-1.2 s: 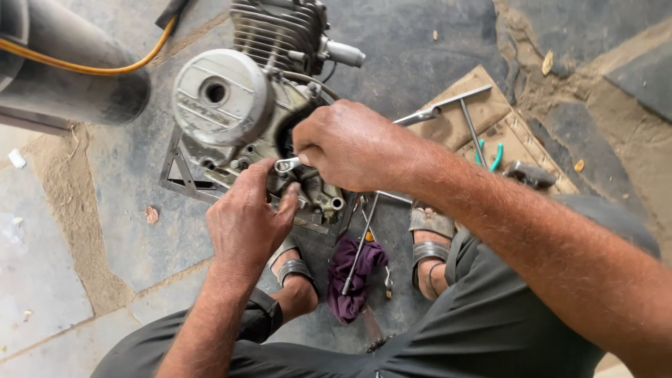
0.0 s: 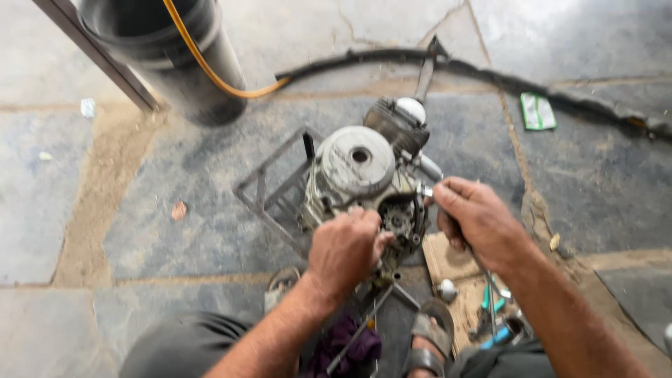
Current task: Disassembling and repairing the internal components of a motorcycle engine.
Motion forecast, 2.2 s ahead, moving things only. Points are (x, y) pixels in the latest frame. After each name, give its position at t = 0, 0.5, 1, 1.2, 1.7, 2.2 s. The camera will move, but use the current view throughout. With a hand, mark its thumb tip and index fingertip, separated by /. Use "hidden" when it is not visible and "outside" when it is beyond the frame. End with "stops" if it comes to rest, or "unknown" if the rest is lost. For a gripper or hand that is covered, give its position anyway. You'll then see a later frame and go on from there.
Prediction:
silver ring spanner: (464, 239) (476, 253) (475, 253) (473, 255) (470, 256) (450, 219)
left hand: (391, 238)/(371, 231) (377, 243)/(381, 237) (377, 242)/(378, 237) (391, 245)/(373, 237) (369, 242)/(379, 234) (368, 207)/(365, 207)
right hand: (437, 189)/(430, 208) (440, 196)/(434, 214) (441, 200)/(435, 216) (437, 207)/(433, 220) (428, 223)/(431, 229) (419, 228)/(406, 213)

